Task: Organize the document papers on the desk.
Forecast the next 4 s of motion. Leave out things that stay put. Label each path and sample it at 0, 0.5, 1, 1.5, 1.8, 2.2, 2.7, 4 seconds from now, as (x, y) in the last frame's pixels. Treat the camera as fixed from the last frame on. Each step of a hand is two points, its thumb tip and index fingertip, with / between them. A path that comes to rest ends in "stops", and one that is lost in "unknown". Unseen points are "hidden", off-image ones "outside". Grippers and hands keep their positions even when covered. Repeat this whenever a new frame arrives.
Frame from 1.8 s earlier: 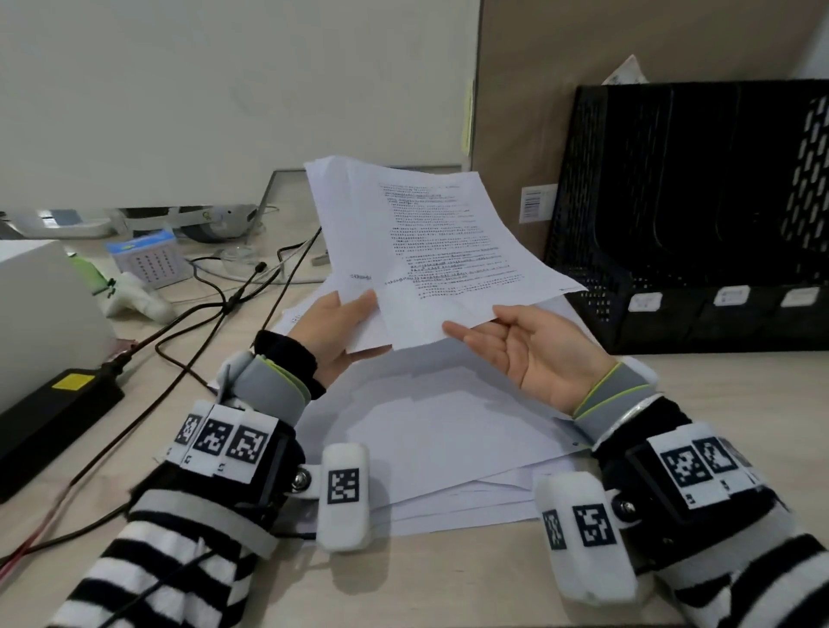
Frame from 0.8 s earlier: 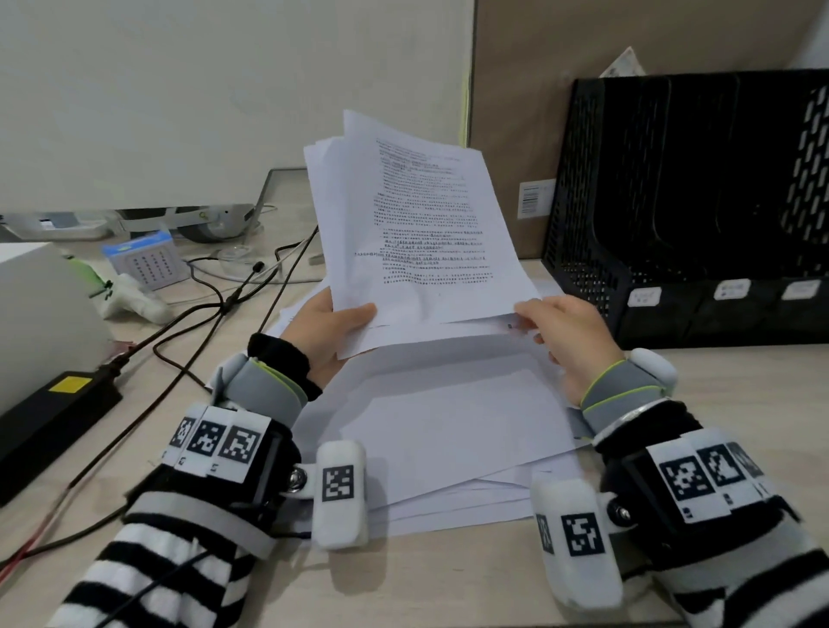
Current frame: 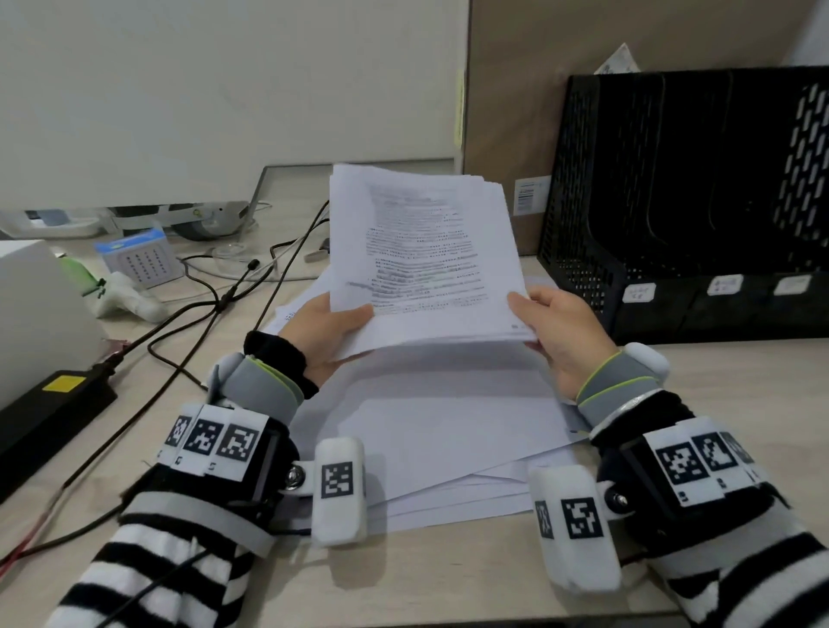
stack of printed papers: (425, 259) (324, 234) (339, 232) (322, 231) (292, 228) (324, 240) (321, 240) (281, 234)
printed paper sheet: (434, 408) (434, 408) (444, 385) (445, 371) (519, 274) (472, 251) (435, 258) (456, 264)
left hand: (371, 307)/(377, 293) (316, 295)/(310, 273) (325, 296)/(321, 275) (317, 293)/(313, 269) (295, 288)/(291, 277) (313, 294)/(311, 278) (328, 286)/(329, 272) (286, 266)/(294, 268)
right hand: (507, 297)/(501, 299) (514, 344)/(534, 310) (520, 354)/(546, 311) (550, 322)/(569, 326) (617, 275)/(603, 271) (508, 282)/(496, 268) (480, 329)/(459, 330) (550, 310)/(548, 265)

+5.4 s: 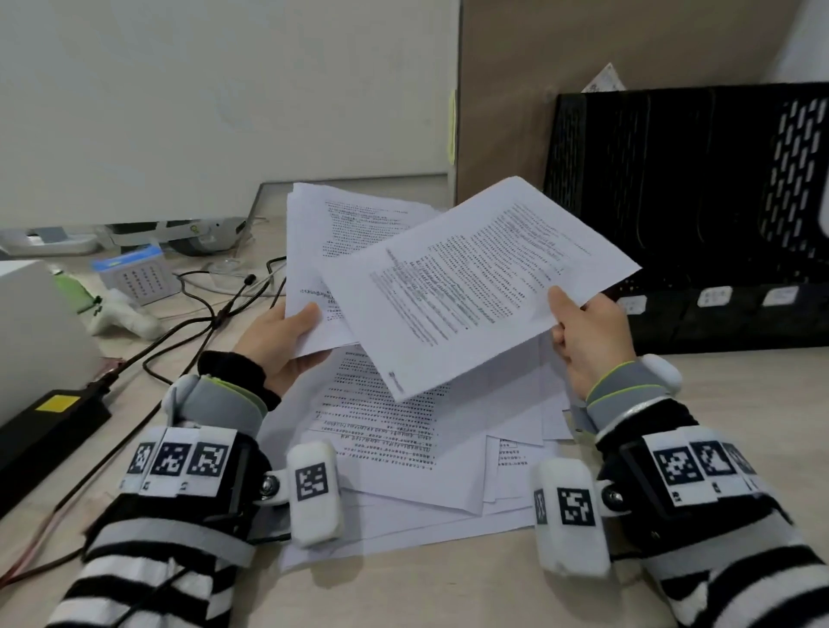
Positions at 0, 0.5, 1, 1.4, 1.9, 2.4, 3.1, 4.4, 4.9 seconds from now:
stack of printed papers: (343, 240) (356, 259) (354, 283) (377, 262) (429, 274) (339, 261) (361, 271) (253, 275) (289, 264)
printed paper sheet: (477, 282) (468, 294) (455, 297) (438, 281) (431, 274) hidden hidden hidden hidden
printed paper sheet: (382, 412) (382, 412) (382, 412) (382, 412) (382, 412) (382, 412) (406, 400) (532, 239) (483, 234)
left hand: (318, 306)/(326, 296) (305, 289)/(330, 302) (336, 341)/(347, 335) (337, 319)/(350, 306) (362, 324)/(369, 309) (314, 318)/(315, 304) (326, 323)/(333, 305) (265, 322)/(259, 304) (278, 307)/(277, 284)
right hand: (553, 291)/(553, 294) (553, 294)/(550, 309) (542, 294)/(536, 281) (521, 312)/(509, 311) (515, 302)/(487, 311) (499, 349)/(498, 320) (494, 357)/(483, 325) (583, 282)/(583, 279) (557, 285)/(555, 285)

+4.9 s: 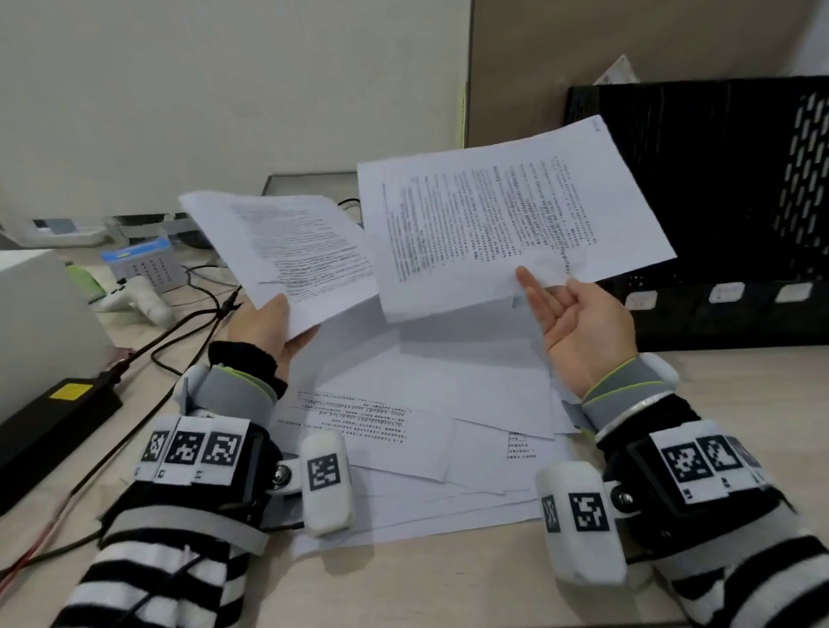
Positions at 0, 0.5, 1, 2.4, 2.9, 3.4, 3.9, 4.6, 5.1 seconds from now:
stack of printed papers: (298, 256) (369, 222) (374, 203) (336, 249) (362, 255) (395, 285) (407, 311) (426, 249) (423, 225)
printed paper sheet: (505, 220) (459, 255) (427, 272) (487, 250) (488, 241) (433, 283) (413, 311) (428, 256) hidden
left hand: (287, 298)/(285, 276) (345, 286)/(359, 285) (326, 304)/(330, 293) (297, 283)/(303, 272) (322, 288)/(331, 272) (362, 303)/(371, 294) (364, 342)/(363, 335) (354, 312)/(361, 300) (381, 285)/(369, 271)
right hand: (567, 279)/(565, 279) (531, 291)/(540, 292) (562, 286)/(562, 274) (506, 311)/(497, 305) (488, 307)/(465, 316) (467, 342)/(447, 346) (509, 339)/(503, 339) (499, 307)/(496, 302) (494, 281)/(484, 269)

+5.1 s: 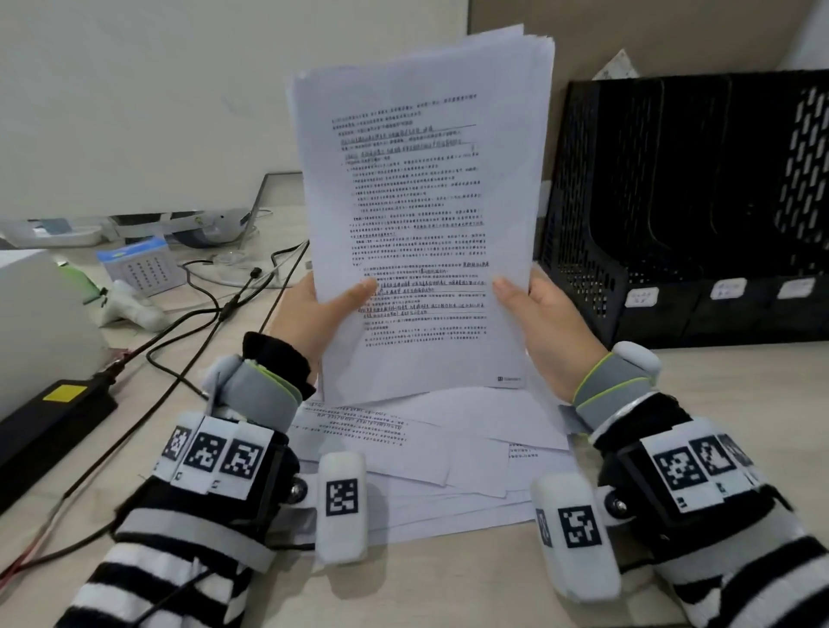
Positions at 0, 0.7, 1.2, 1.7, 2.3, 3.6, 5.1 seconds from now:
stack of printed papers: (421, 223) (429, 267) (308, 267) (327, 277) (276, 258) (279, 240) (341, 250)
printed paper sheet: (473, 412) (473, 412) (473, 412) (456, 376) (519, 234) (385, 292) (464, 260)
left hand: (379, 283)/(366, 270) (373, 322)/(373, 314) (305, 314)/(294, 320) (316, 321)/(308, 327) (284, 310)/(273, 321) (298, 296)/(295, 293) (338, 298)/(344, 290)
right hand: (493, 279)/(483, 266) (489, 294)/(478, 294) (518, 345)/(536, 311) (531, 324)/(544, 292) (574, 275)/(556, 252) (493, 318)/(477, 289) (502, 284)/(495, 273)

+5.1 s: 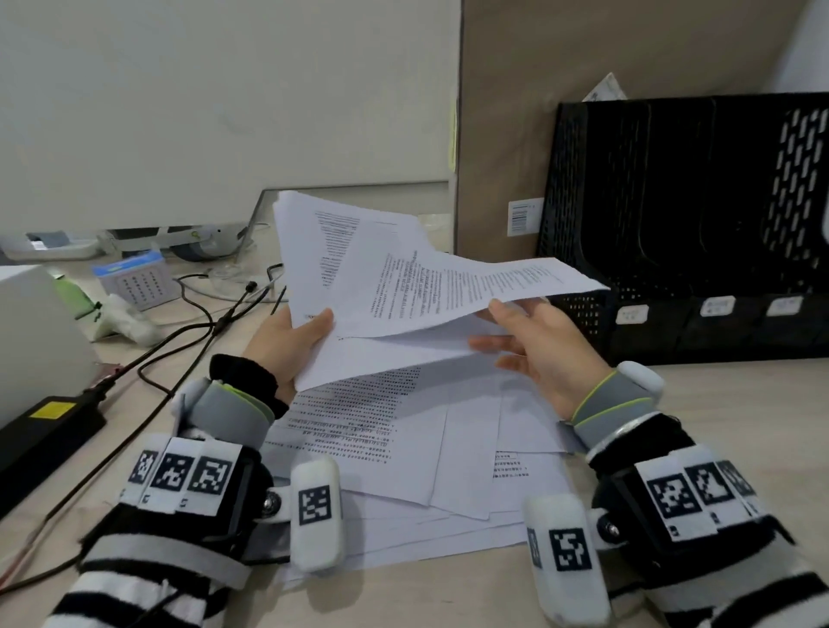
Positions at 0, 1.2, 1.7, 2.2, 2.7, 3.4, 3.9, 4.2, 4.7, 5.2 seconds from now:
stack of printed papers: (334, 265) (329, 269) (335, 289) (340, 293) (349, 280) (379, 282) (318, 280) (336, 290) (325, 276) (314, 279)
printed paper sheet: (447, 282) (471, 279) (457, 302) (456, 296) (414, 290) (386, 278) hidden hidden hidden hidden
printed paper sheet: (363, 421) (363, 421) (363, 421) (363, 421) (363, 421) (363, 421) (363, 421) (363, 412) (386, 394) (408, 352)
left hand: (331, 313)/(337, 306) (304, 303)/(318, 307) (312, 297)/(322, 324) (324, 296)/(345, 322) (317, 307)/(331, 303) (337, 330)/(344, 308) (307, 326)/(307, 316) (317, 328)/(321, 319) (313, 318)/(321, 311) (304, 318)/(308, 307)
right hand: (493, 301)/(486, 289) (539, 322)/(546, 324) (541, 313)/(534, 309) (543, 309)/(532, 312) (496, 334)/(481, 321) (502, 303)/(483, 304) (461, 368)/(452, 339) (464, 366)/(469, 335) (478, 370)/(479, 365) (468, 320)/(470, 394)

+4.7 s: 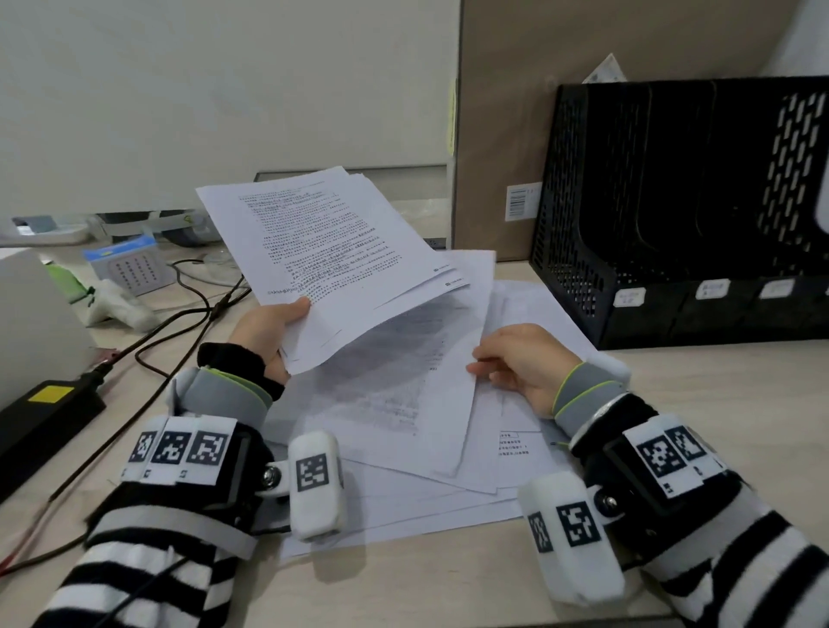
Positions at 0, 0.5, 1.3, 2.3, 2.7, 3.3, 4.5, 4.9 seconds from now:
stack of printed papers: (324, 259) (312, 262) (315, 270) (301, 274) (263, 258) (307, 267) (344, 295) (390, 283)
printed paper sheet: (395, 369) (421, 324) (434, 328) (429, 339) (442, 285) (417, 269) (417, 296) (401, 272)
left hand: (312, 302)/(320, 294) (303, 302)/(307, 291) (302, 308)/(307, 296) (294, 309)/(296, 297) (266, 298)/(255, 297) (310, 307)/(316, 293) (349, 320)/(357, 307) (346, 315)/(345, 293)
right hand: (477, 352)/(479, 347) (468, 303)/(470, 376) (528, 320)/(530, 336) (486, 343)/(492, 356) (512, 314)/(492, 311) (478, 315)/(471, 324) (476, 333)/(479, 335) (488, 309)/(486, 316)

